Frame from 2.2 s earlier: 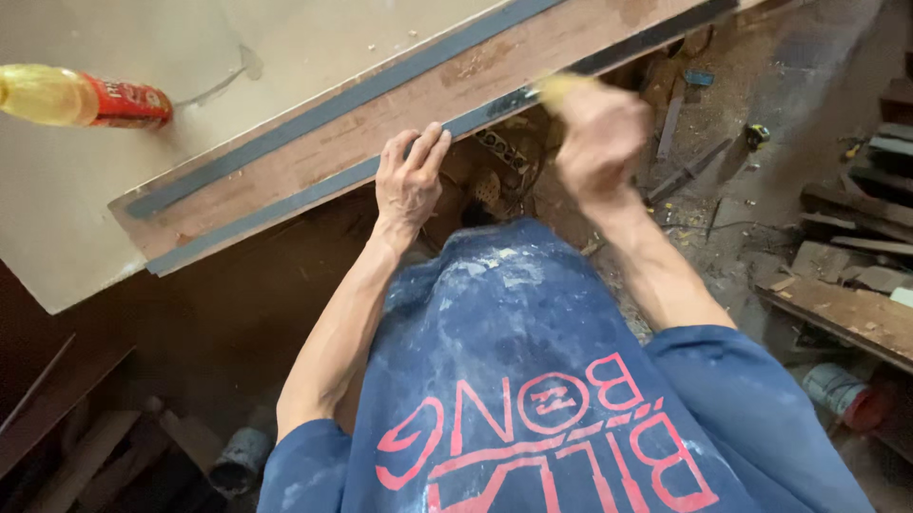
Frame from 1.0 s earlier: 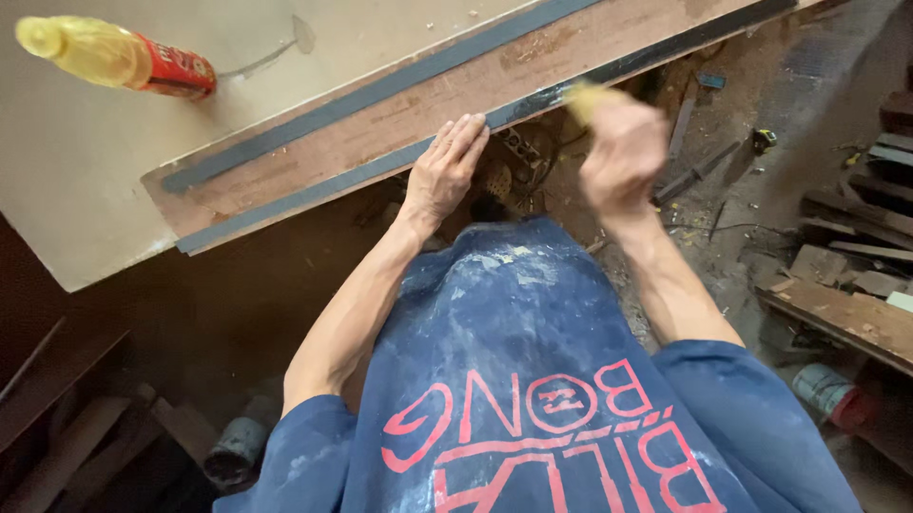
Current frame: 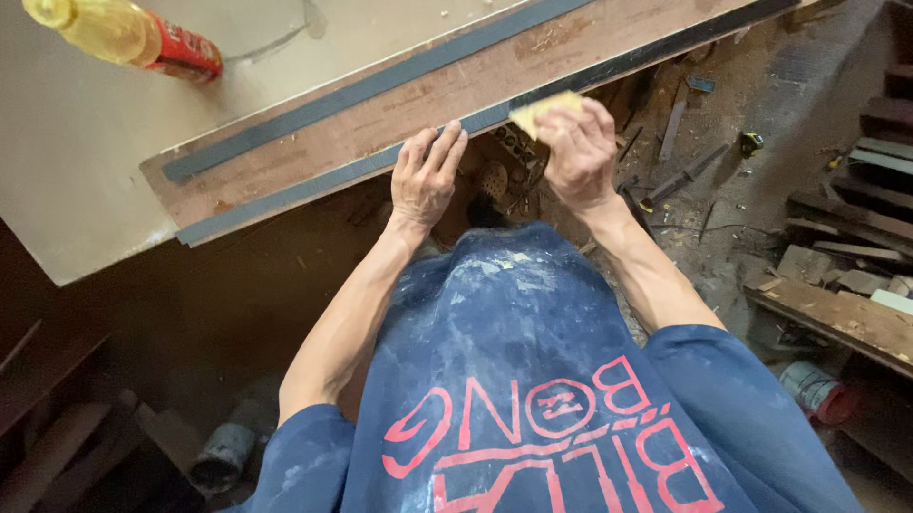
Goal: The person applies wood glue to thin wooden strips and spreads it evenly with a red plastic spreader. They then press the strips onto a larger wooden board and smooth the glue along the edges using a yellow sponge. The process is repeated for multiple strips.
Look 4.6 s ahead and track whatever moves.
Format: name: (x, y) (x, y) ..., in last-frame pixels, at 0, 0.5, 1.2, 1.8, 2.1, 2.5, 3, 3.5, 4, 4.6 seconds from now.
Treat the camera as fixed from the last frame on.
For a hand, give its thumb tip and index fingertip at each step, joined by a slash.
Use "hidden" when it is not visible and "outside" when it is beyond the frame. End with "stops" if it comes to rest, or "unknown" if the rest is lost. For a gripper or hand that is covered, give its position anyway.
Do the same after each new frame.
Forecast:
red and yellow plastic spreader: (546, 114) (495, 135) (572, 68) (532, 78) (676, 21) (553, 72) (524, 82) (518, 85) (598, 47) (527, 77)
left hand: (447, 157)/(460, 131) (427, 159)/(439, 133) (392, 153)/(408, 132) (454, 121)/(466, 103) (456, 122)/(475, 102) (456, 123)/(469, 109) (444, 130)/(458, 103) (442, 133)/(458, 107) (441, 123)/(461, 107) (443, 122)/(459, 112)
right hand: (541, 122)/(532, 129) (499, 138)/(496, 146) (552, 90)/(551, 95) (534, 101)/(527, 107) (678, 29)/(663, 37) (567, 79)/(560, 86) (531, 99)/(522, 101) (516, 105)/(510, 110) (611, 49)/(601, 52) (525, 101)/(516, 102)

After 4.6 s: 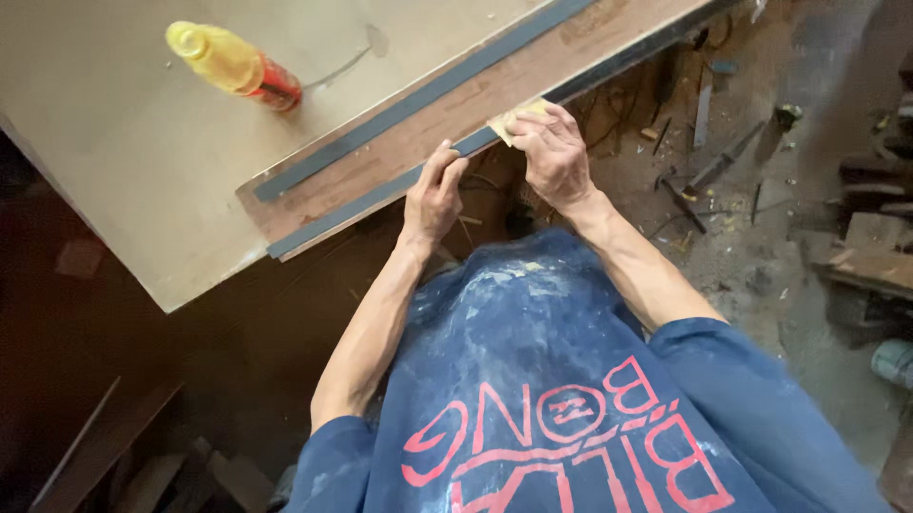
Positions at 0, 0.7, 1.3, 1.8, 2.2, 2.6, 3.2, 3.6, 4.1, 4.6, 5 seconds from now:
glue bottle with red label: (242, 70) (224, 114) (172, 220) (207, 209) (192, 191) (185, 165) (170, 159) (220, 160) (326, 129) (338, 88) (401, 82)
red and yellow plastic spreader: (519, 123) (394, 113) (348, 188) (358, 192) (355, 187) (346, 186) (343, 187) (352, 172) (379, 113) (521, 126) (616, 134)
left hand: (450, 170)/(462, 160) (284, 98)/(199, 65) (250, 190)/(264, 166) (262, 189)/(278, 165) (288, 186)/(270, 155) (250, 163)/(272, 141) (242, 158)/(263, 139) (268, 164)/(257, 123) (355, 124)/(310, 78) (375, 100)/(294, 49) (405, 174)/(396, 154)
right hand: (521, 143)/(512, 146) (407, 107)/(417, 82) (361, 180)/(361, 165) (369, 179)/(368, 164) (368, 174)/(369, 160) (362, 175)/(364, 164) (359, 178)/(365, 165) (371, 170)/(375, 154) (401, 106)/(393, 97) unknown

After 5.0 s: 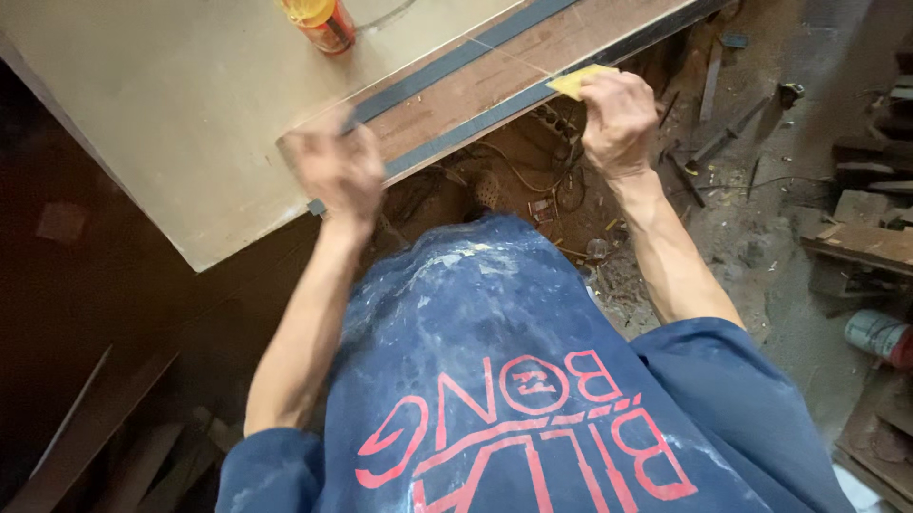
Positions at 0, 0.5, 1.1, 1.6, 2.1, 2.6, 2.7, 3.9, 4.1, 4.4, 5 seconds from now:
red and yellow plastic spreader: (582, 83) (571, 81) (594, 81) (518, 120) (629, 38) (519, 104) (504, 114) (449, 152) (429, 167) (404, 184) (477, 115)
left hand: (356, 128)/(342, 104) (423, 177)/(430, 148) (427, 180)/(434, 147) (426, 185)/(436, 149) (426, 182)/(432, 155) (424, 188)/(429, 166) (423, 191)/(428, 167) (329, 206)/(300, 201) (329, 204)/(303, 202) (328, 202)/(304, 203) (303, 213)/(288, 207)
right hand: (588, 88)/(586, 89) (575, 89)/(572, 94) (595, 80)/(587, 86) (523, 129)/(514, 129) (638, 45)/(629, 41) (519, 120)/(512, 118) (508, 129)/(501, 129) (453, 168)/(444, 164) (427, 174)/(423, 175) (404, 193)/(398, 193) (486, 113)/(485, 118)

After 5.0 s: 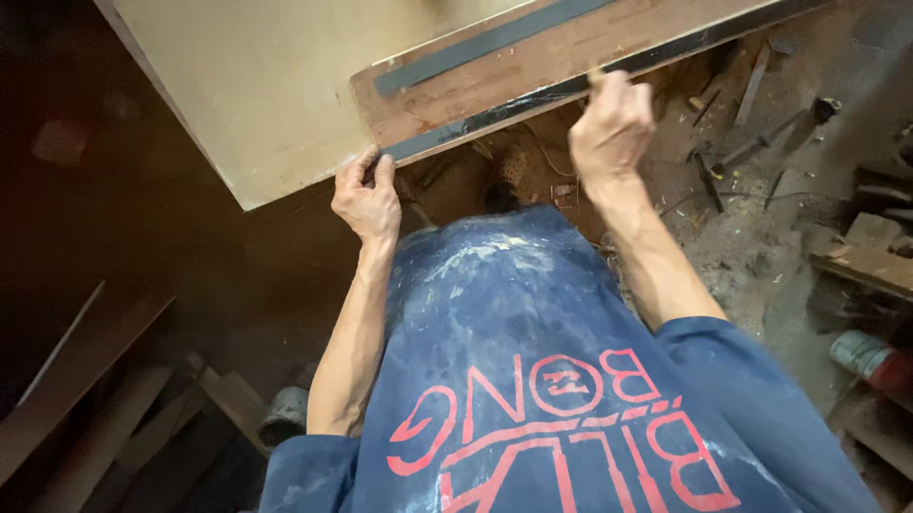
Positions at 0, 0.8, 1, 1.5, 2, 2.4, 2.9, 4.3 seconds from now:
red and yellow plastic spreader: (596, 78) (467, 118) (453, 127) (456, 151) (730, 29) (472, 111) (383, 139) (362, 154)
left hand: (386, 156)/(372, 148) (390, 145)/(380, 135) (389, 147)/(379, 137) (393, 149)/(384, 139) (397, 158)/(387, 150) (371, 161)/(362, 147) (355, 175)/(339, 137) (347, 196)/(329, 141)
right hand: (608, 78)/(603, 84) (468, 142)/(459, 141) (449, 147)/(437, 146) (465, 157)/(453, 152) (736, 35)/(730, 35) (483, 118)/(482, 117) (380, 160)/(373, 159) (365, 173)/(356, 169)

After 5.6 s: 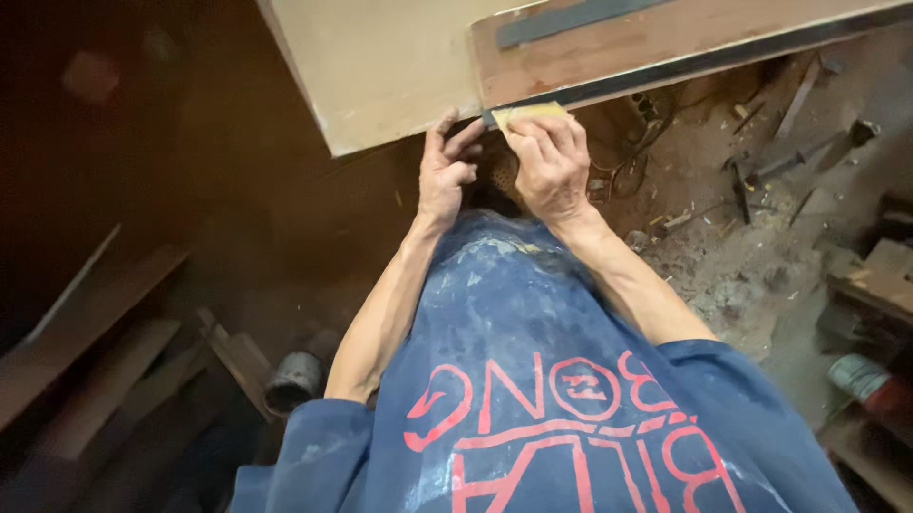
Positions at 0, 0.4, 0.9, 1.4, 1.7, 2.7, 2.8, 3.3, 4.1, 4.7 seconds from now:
red and yellow plastic spreader: (528, 118) (518, 124) (506, 135) (494, 163) (547, 129) hidden hidden (537, 98) (682, 56) (666, 51)
left hand: (467, 173)/(456, 116) (460, 167)/(452, 131) (460, 101)/(444, 80) (494, 70)/(483, 43) (486, 79)/(473, 56) (478, 122)/(462, 77) (482, 121)/(466, 76) (490, 125)/(480, 77) outside outside
right hand: (513, 144)/(509, 137) (506, 147)/(501, 142) (495, 165)/(487, 159) (492, 187)/(491, 185) (541, 146)/(532, 137) (597, 89)/(586, 80) (683, 54)/(671, 52) (542, 120)/(534, 102) (710, 38)/(715, 30) (690, 27)/(687, 18)

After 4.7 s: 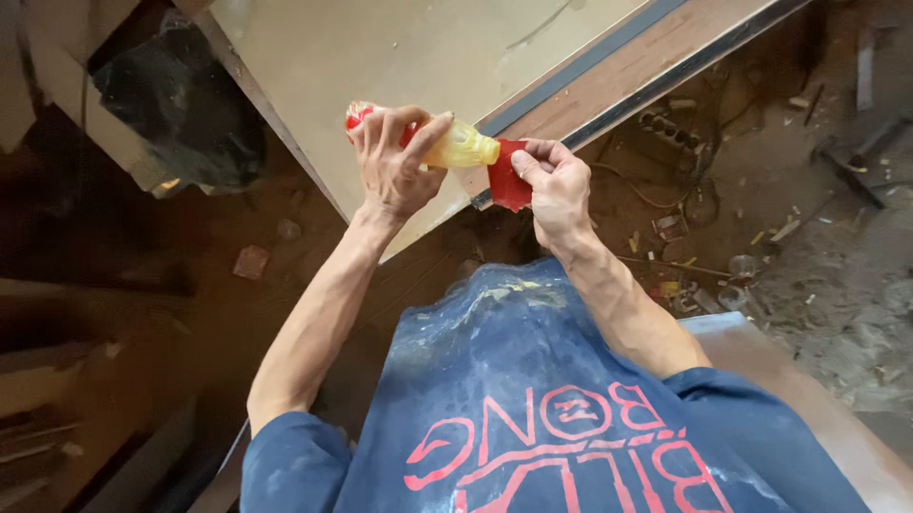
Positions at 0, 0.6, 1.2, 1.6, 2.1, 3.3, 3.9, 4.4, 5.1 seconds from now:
glue bottle with red label: (424, 137) (439, 163) (404, 171) (394, 167) (393, 167) (437, 176) stops
red and yellow plastic spreader: (511, 174) (510, 170) (556, 167) (518, 198) (506, 204) (558, 184) (610, 187) (624, 188) (188, 244)
long thin dark gray strip: (688, 67) (688, 67) (688, 67) (688, 67) (688, 67) (688, 67) (732, 72) (702, 103) outside
left hand: (438, 148)/(449, 117) (451, 179)/(436, 123) (453, 173)/(404, 123) (457, 160)/(407, 131) (460, 163)/(400, 131) (492, 200)/(496, 198) (460, 230)/(466, 233) (445, 262)/(448, 261) (230, 345)/(242, 345)
right hand: (519, 153)/(520, 145) (522, 151)/(523, 144) (562, 156)/(567, 145) (513, 217)/(504, 213) (501, 223)/(493, 215) (546, 216)/(538, 202) (620, 197)/(615, 191) (659, 170)/(656, 165) (235, 213)/(181, 221)

